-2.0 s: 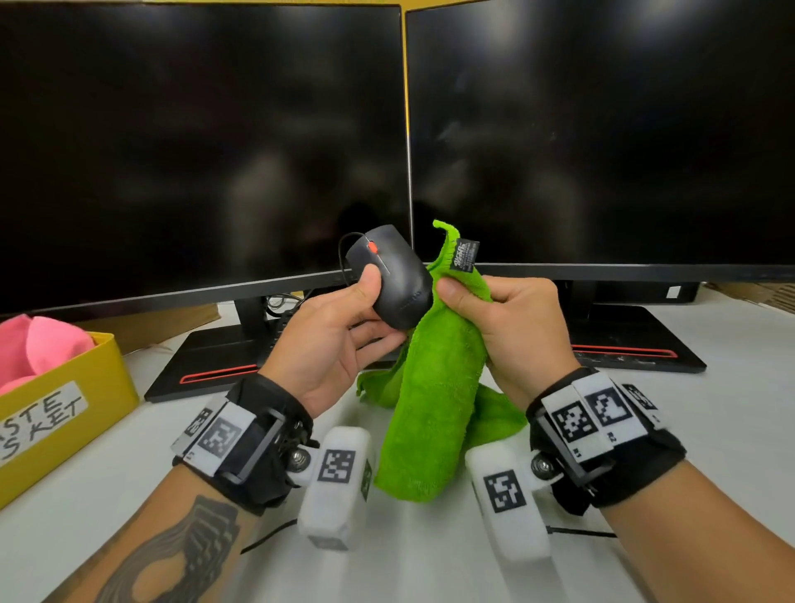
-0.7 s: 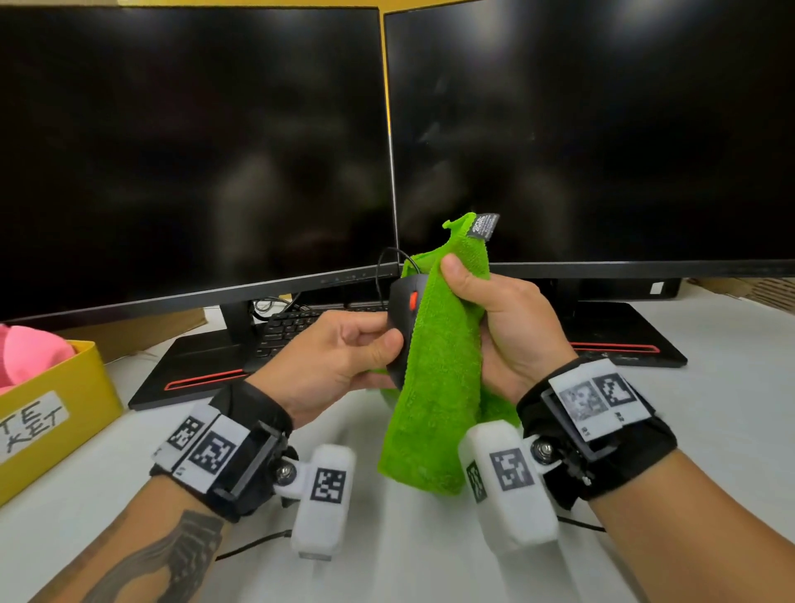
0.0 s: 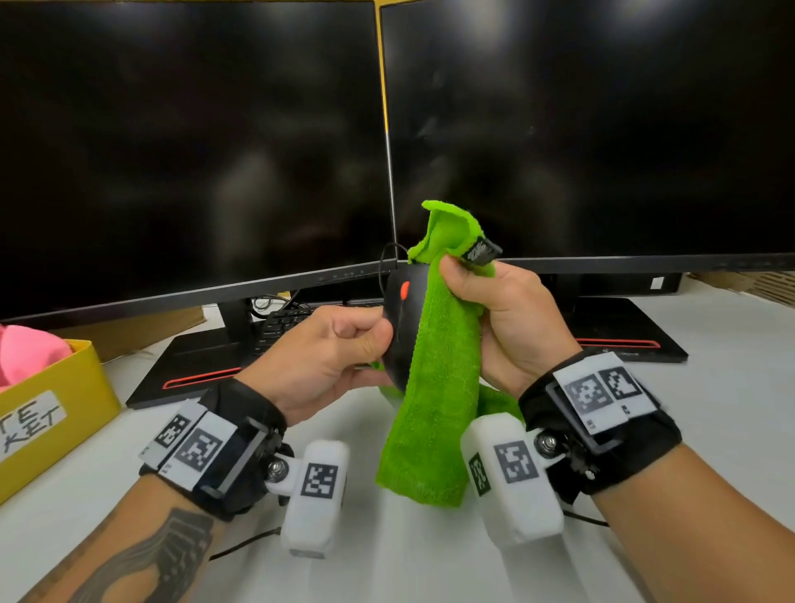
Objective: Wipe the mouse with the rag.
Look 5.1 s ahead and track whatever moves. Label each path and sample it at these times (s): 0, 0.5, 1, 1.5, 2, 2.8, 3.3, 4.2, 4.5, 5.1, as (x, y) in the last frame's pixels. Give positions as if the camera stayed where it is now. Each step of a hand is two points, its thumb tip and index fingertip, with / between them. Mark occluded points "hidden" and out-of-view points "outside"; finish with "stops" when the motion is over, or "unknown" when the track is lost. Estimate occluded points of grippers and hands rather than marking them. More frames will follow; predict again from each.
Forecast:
black wired mouse: (402, 318) (378, 285) (367, 279) (365, 272) (356, 268) (384, 301) (406, 306) (414, 321) (430, 309) (411, 293)
green rag: (440, 367) (422, 362) (412, 386) (417, 387) (428, 340) (432, 366) (445, 357) (436, 391) (419, 376) (398, 365)
left hand: (393, 327)/(421, 335) (372, 301)/(398, 309) (357, 282)/(383, 291) (342, 263)/(372, 276) (337, 263)/(359, 272) (382, 302)/(386, 293) (400, 314)/(403, 299) (403, 340)/(407, 298) (379, 287)/(391, 312) (340, 298)/(372, 274)
right hand: (440, 269)/(423, 266) (411, 291)/(393, 267) (395, 337)/(390, 318) (405, 312)/(402, 318) (498, 280)/(430, 247) (455, 303)/(422, 237) (459, 256)/(432, 269) (395, 314)/(393, 298) (427, 302)/(393, 298) (435, 283)/(421, 257)

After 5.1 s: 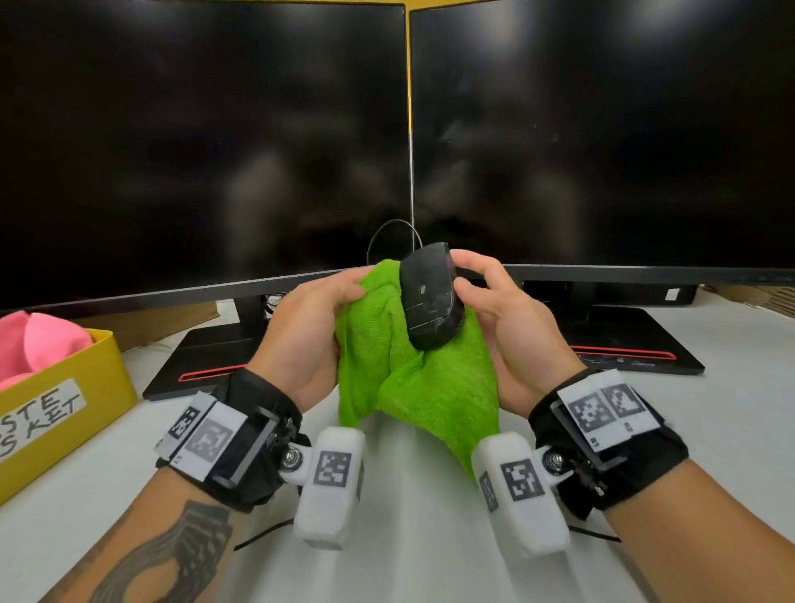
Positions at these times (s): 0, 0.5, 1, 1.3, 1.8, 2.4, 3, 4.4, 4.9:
black wired mouse: (431, 296) (428, 300) (433, 308) (429, 317) (427, 322) (403, 319) (417, 314) (409, 310) (418, 314)
green rag: (416, 367) (391, 357) (390, 363) (392, 367) (387, 365) (377, 368) (384, 368) (384, 357) (385, 358)
left hand: (361, 298)/(393, 276) (350, 322)/(391, 263) (352, 326)/(387, 270) (387, 298)/(387, 265) (382, 283)/(391, 271) (366, 282)/(376, 265) (370, 292)/(384, 274) (362, 309)/(391, 271) (379, 291)/(397, 256)
right hand: (456, 287)/(443, 260) (441, 303)/(426, 273) (443, 309)/(421, 273) (420, 334)/(404, 288) (417, 343)/(400, 285) (420, 336)/(399, 288) (432, 335)/(411, 283) (421, 340)/(414, 275) (435, 329)/(414, 275)

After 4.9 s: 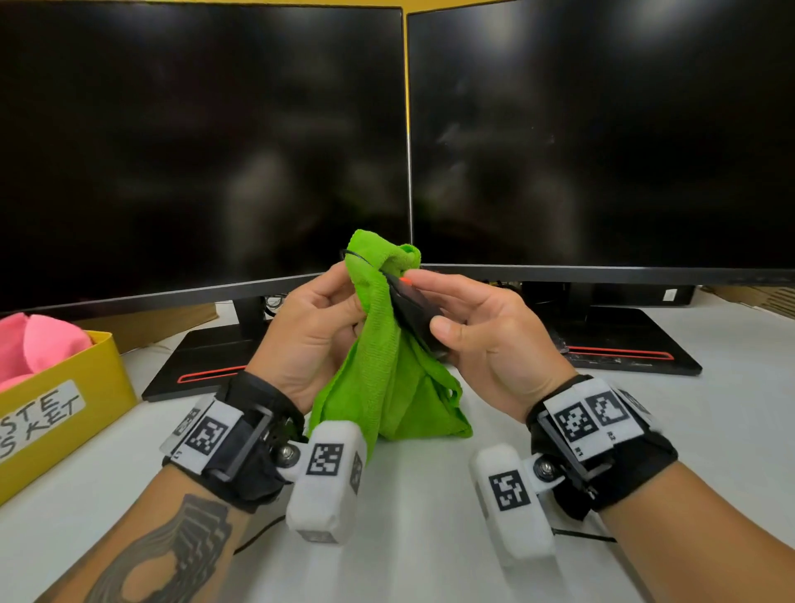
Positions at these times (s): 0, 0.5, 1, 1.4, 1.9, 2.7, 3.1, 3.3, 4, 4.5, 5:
black wired mouse: (416, 315) (415, 310) (415, 306) (414, 306) (427, 305) (434, 312) (442, 319) (443, 317) (419, 314) stops
green rag: (383, 358) (382, 354) (384, 353) (381, 356) (397, 361) (393, 365) (398, 367) (399, 366) (386, 356) (391, 362) (397, 365)
left hand: (377, 291)/(395, 258) (379, 284)/(397, 269) (366, 283)/(390, 302) (373, 277)/(385, 264) (399, 300)/(398, 265) (382, 303)/(405, 284) (390, 311)/(407, 282) (400, 317)/(403, 284) (381, 284)/(392, 273) (387, 285)/(397, 279) (403, 303)/(390, 285)
right hand: (433, 329)/(412, 275) (430, 335)/(411, 279) (426, 326)/(414, 275) (426, 328)/(411, 278) (429, 317)/(414, 272) (465, 306)/(425, 282) (470, 308)/(425, 284) (467, 315)/(423, 285) (423, 306)/(398, 303) (417, 308)/(411, 313) (412, 308)/(414, 312)

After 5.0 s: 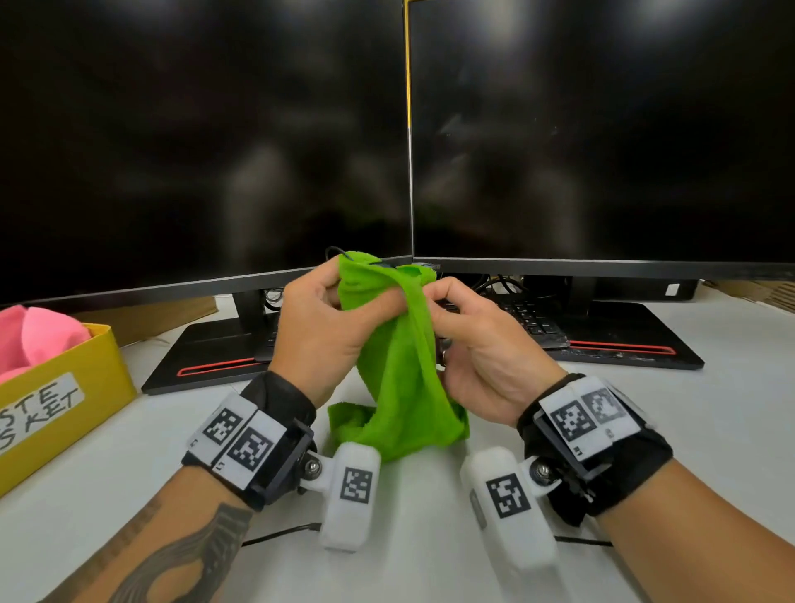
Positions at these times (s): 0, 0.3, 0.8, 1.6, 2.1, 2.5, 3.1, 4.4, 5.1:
black wired mouse: (419, 313) (417, 315) (418, 290) (379, 253) (387, 263) (396, 279) (354, 245) (396, 272) (361, 243)
left hand: (404, 296)/(390, 277) (365, 260)/(383, 271) (431, 334)/(391, 271) (422, 328)/(372, 271) (425, 336)/(374, 270) (397, 336)/(376, 258) (401, 287)/(378, 270) (409, 329)/(378, 246) (414, 296)/(366, 261)
right hand: (412, 301)/(415, 305) (412, 302)/(419, 308) (423, 287)/(415, 296) (418, 312)/(410, 289) (422, 308)/(414, 289) (439, 301)/(418, 280) (413, 316)/(405, 285) (443, 290)/(424, 270) (426, 297)/(408, 269)

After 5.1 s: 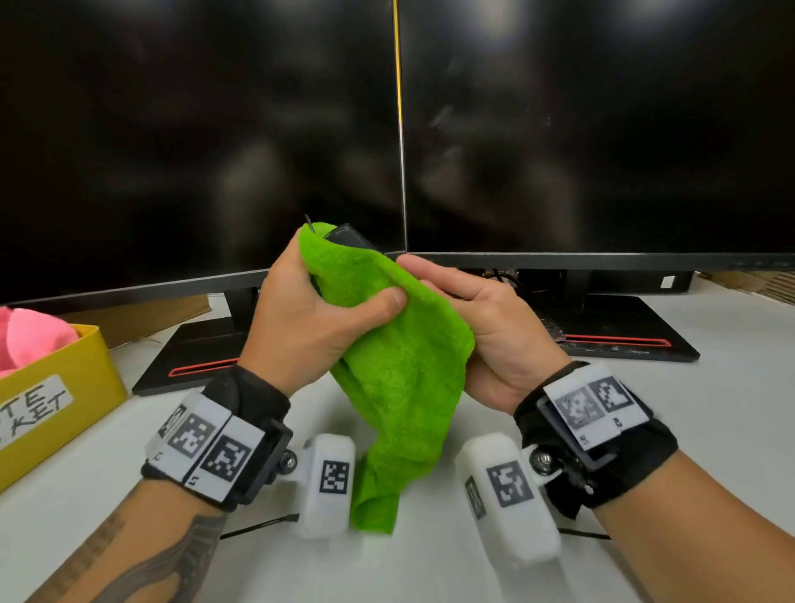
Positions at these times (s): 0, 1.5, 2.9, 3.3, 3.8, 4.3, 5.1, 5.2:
black wired mouse: (352, 237) hidden hidden hidden (382, 250) (424, 281) (421, 267) (421, 275)
green rag: (400, 358) (385, 328) (368, 335) (378, 357) (385, 374) (377, 387) (344, 363) (342, 350)
left hand: (406, 291)/(357, 256) (335, 242)/(360, 261) (306, 209)/(358, 235) (375, 260)/(406, 270) (396, 303)/(395, 274) (417, 314)/(414, 305) (347, 256)/(352, 276) (338, 234)/(359, 258)
right hand: (418, 292)/(399, 264) (424, 291)/(399, 273) (396, 335)/(381, 283) (396, 328)/(394, 278) (406, 320)/(406, 288) (444, 257)/(427, 278) (454, 287)/(453, 242) (453, 294)/(452, 244)

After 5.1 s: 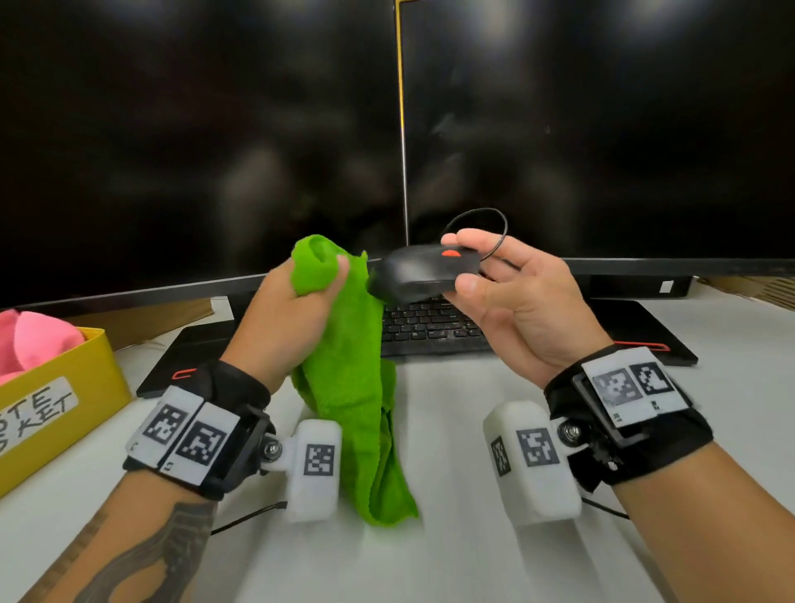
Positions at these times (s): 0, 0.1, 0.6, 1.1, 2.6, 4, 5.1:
black wired mouse: (422, 272) (422, 279) (433, 284) hidden (423, 284) hidden (418, 317)
green rag: (345, 367) (344, 354) (375, 348) (388, 355) (366, 372) (378, 363) (365, 370)
left hand: (349, 261)/(354, 280) (341, 240)/(361, 263) (322, 255)/(419, 260) (405, 301)/(416, 261) (391, 319)/(390, 307) (348, 241)/(415, 269) (404, 282)/(406, 285)
right hand: (454, 291)/(454, 247) (454, 299)/(452, 249) (440, 302)/(438, 251) (437, 285)/(427, 257) (464, 266)/(438, 256) (441, 300)/(439, 265) (413, 319)/(395, 287)

